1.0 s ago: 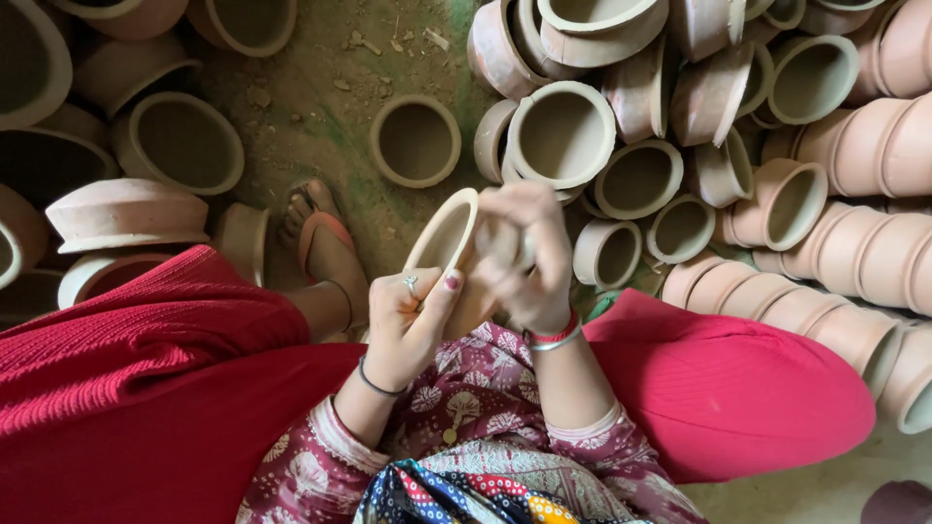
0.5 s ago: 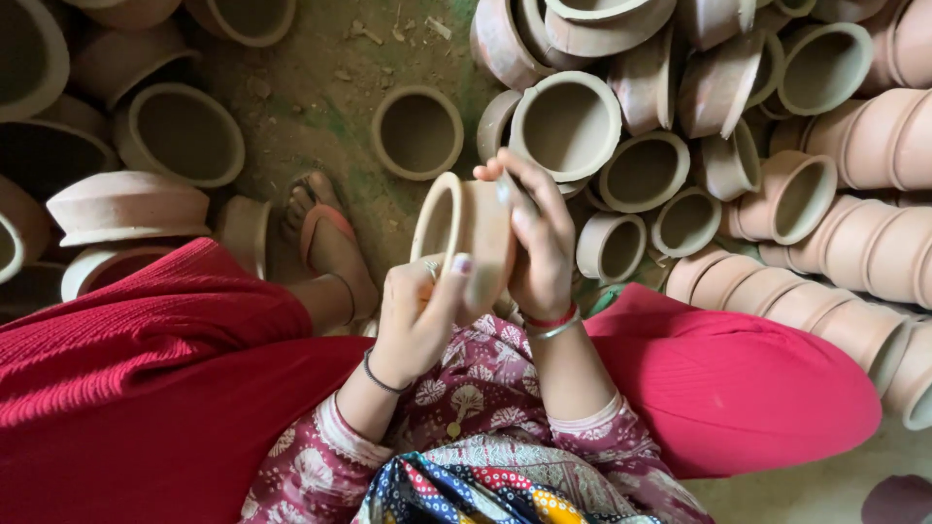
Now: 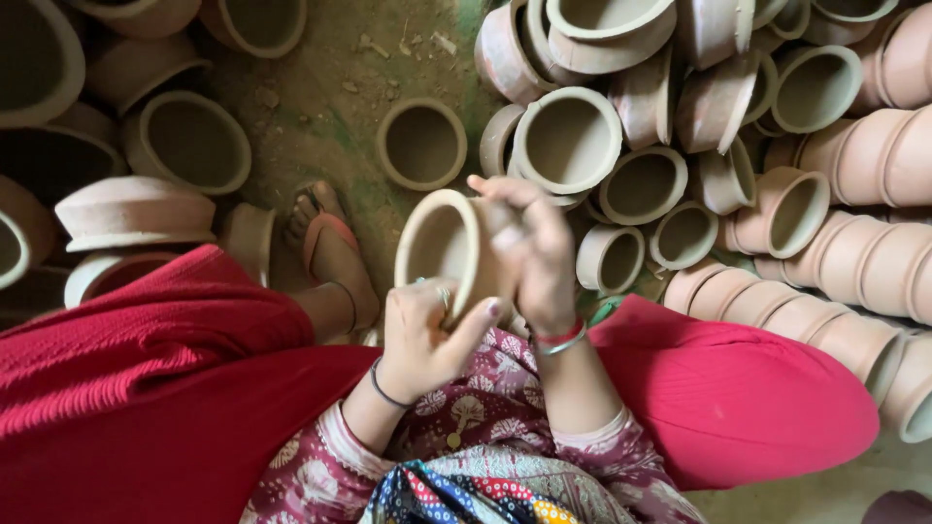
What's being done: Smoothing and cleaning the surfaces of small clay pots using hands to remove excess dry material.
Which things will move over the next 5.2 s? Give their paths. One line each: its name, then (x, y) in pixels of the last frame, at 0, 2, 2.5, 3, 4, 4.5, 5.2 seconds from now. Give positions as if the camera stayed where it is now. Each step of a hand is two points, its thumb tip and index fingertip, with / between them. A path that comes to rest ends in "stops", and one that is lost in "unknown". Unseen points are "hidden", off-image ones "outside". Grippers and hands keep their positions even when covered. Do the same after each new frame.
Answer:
small clay pot: (421, 144) (421, 144) (421, 144) (421, 144) (475, 212) (468, 229) (465, 266)
small metal scraping ring: (505, 233) (546, 192) (547, 193) (547, 194) (554, 207) (558, 214) (534, 243)
right hand: (491, 237)/(478, 198) (561, 200)/(536, 161) (561, 201)/(536, 162) (560, 200)/(537, 162) (538, 199)/(517, 189) (569, 222)/(561, 172) (517, 250)/(515, 224)

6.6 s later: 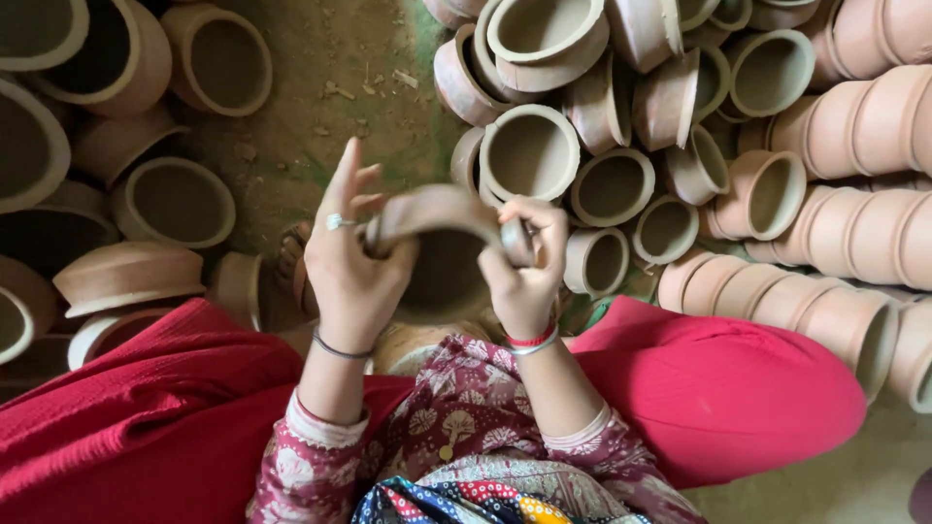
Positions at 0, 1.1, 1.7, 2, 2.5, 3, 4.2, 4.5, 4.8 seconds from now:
small clay pot: (437, 250) (438, 237) (419, 312) (439, 305) (464, 250) (446, 276) (387, 233) (436, 246) (428, 252)
small metal scraping ring: (517, 242) (516, 225) (432, 273) hidden hidden hidden (453, 286) (455, 272) (457, 280)
left hand: (408, 249)/(371, 156) (399, 268)/(381, 185) (401, 282)/(394, 179) (421, 268)/(420, 159) (410, 247)/(423, 268) (415, 245)/(417, 273) (329, 211)/(348, 263) (393, 217)/(405, 249) (374, 214)/(400, 235)
right hand: (489, 253)/(500, 222) (517, 227)/(520, 200) (426, 286)/(423, 254) (434, 239)/(415, 223) (495, 219)/(451, 198) (450, 250)/(425, 211) (429, 301)/(446, 256) (418, 285)/(450, 229) (427, 284)/(452, 243)

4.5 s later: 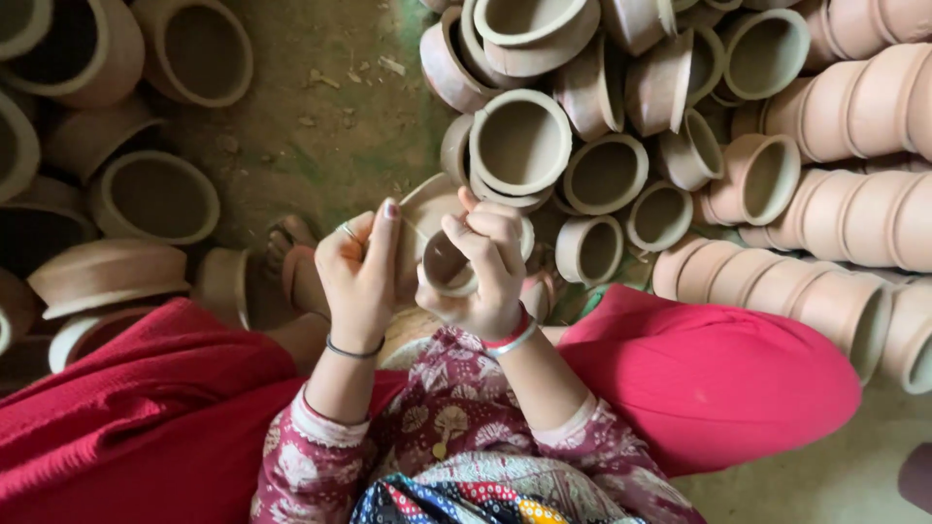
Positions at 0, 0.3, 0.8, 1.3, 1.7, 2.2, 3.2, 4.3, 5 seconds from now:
small clay pot: (430, 236) (422, 241) (437, 248) (473, 243) (479, 243) (460, 238) (416, 233) (419, 238) (414, 251)
small metal scraping ring: (450, 263) (452, 271) (452, 268) (496, 244) (534, 223) (481, 261) (452, 271) (498, 252) (490, 232)
left hand: (385, 206)/(399, 239) (365, 202)/(393, 224) (388, 214)/(415, 240) (445, 260)/(410, 282) (450, 231)/(441, 271) (423, 230)/(420, 285) (352, 203)/(370, 248) (401, 299)/(418, 222) (432, 321)/(440, 259)
right hand: (411, 277)/(444, 218) (421, 275)/(446, 232) (424, 270)/(447, 229) (525, 203)/(482, 185) (537, 242)/(535, 182) (456, 269)/(488, 208) (416, 296)/(443, 230) (480, 261)/(478, 214) (483, 233)/(471, 209)

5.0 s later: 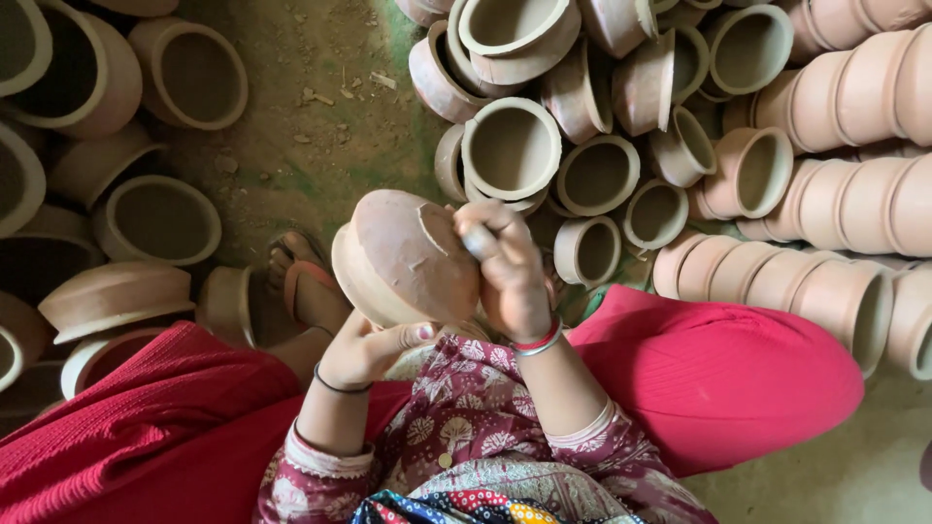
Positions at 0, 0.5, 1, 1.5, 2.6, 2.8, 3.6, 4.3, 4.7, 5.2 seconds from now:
small clay pot: (405, 262) (404, 273) (409, 281) (431, 277) (395, 280) (423, 289) (397, 291) (391, 280) (381, 298) (400, 302)
small metal scraping ring: (478, 240) (473, 274) (448, 258) (462, 209) (443, 271) (445, 248) (463, 227) (455, 222) (447, 305) (428, 300)
left hand: (426, 330)/(432, 268) (428, 347)/(442, 294) (436, 349)/(455, 326) (457, 351)/(450, 276) (428, 331)/(434, 270) (462, 350)/(462, 322) (335, 330)/(379, 262) (415, 353)/(430, 316) (405, 378)/(423, 292) (452, 363)/(467, 325)
right hand: (471, 242)/(459, 218) (444, 296)/(448, 237) (427, 269)/(431, 234) (467, 215)/(435, 196) (441, 281)/(414, 249) (448, 259)/(421, 234) (478, 249)/(442, 200) (447, 253)/(416, 225) (439, 313)/(415, 276) (420, 302)/(392, 266)

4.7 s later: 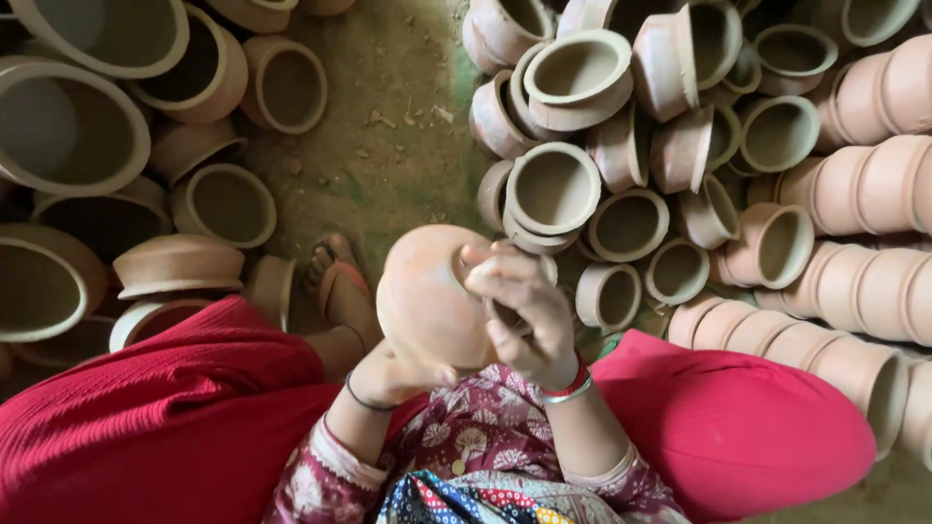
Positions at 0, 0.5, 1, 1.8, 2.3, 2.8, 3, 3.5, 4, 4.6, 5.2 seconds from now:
small clay pot: (440, 297) (453, 305) (449, 290) (468, 294) (400, 262) (450, 302) (486, 317) (470, 288) (459, 291) (429, 280) (445, 289)
small metal scraping ring: (507, 310) (487, 304) (529, 296) (510, 246) (469, 291) (479, 308) (491, 284) (513, 239) (514, 256) (453, 344) (450, 341)
left hand: (449, 376)/(470, 299) (486, 371)/(505, 338) (470, 366)/(486, 317) (489, 371)/(505, 346) (453, 312)/(447, 273) (477, 364)/(485, 319) (490, 397)/(497, 370) (495, 323)/(453, 282) (480, 302)/(438, 294) (431, 289)/(422, 258) (440, 296)/(437, 269)
right hand: (497, 316)/(482, 279) (480, 304)/(459, 268) (525, 288)/(514, 248) (508, 255)/(482, 237) (468, 301)/(465, 250) (472, 306)/(458, 271) (491, 252)/(458, 243) (519, 237)/(502, 216) (511, 252)/(508, 221) (433, 353)/(440, 306) (429, 365)/(441, 302)

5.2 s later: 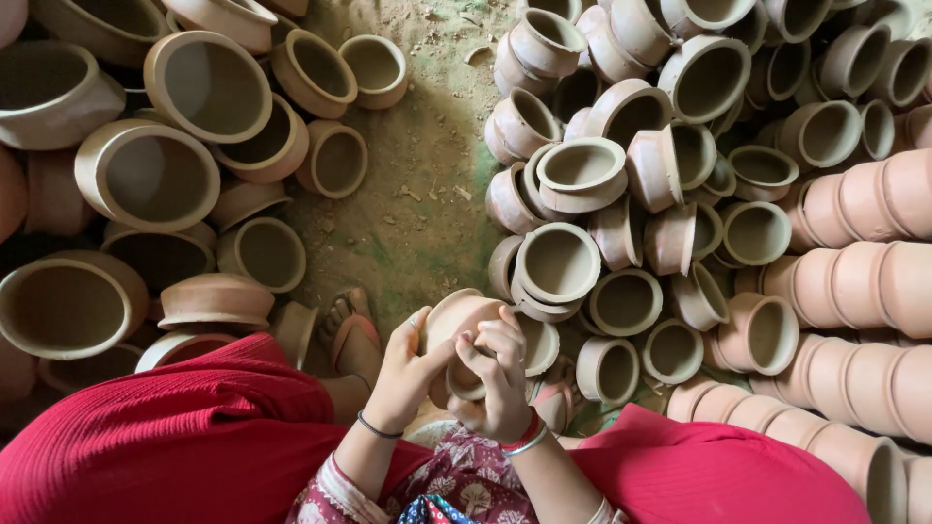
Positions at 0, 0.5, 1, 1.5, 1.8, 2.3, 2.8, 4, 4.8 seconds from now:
small clay pot: (463, 332) (464, 331) (453, 321) (466, 332) (467, 333) (463, 318) (444, 303) (430, 296) (491, 324)
small metal scraping ring: (466, 377) (471, 374) (465, 378) (471, 365) (496, 329) (531, 282) (512, 299) (470, 360) (535, 282)
left hand: (457, 338)/(455, 315) (457, 331)/(462, 312) (442, 322)/(447, 304) (454, 335)/(459, 313) (462, 344)/(458, 336) (404, 298)/(433, 285) (372, 291)/(420, 275) (356, 292)/(395, 272) (492, 346)/(471, 371)
right hand: (446, 398)/(460, 342) (449, 381)/(466, 338) (445, 389)/(462, 342) (444, 382)/(465, 333) (482, 312)/(487, 289) (549, 284)/(519, 269) (528, 313)/(519, 275) (461, 361)/(474, 321) (543, 288)/(530, 254)

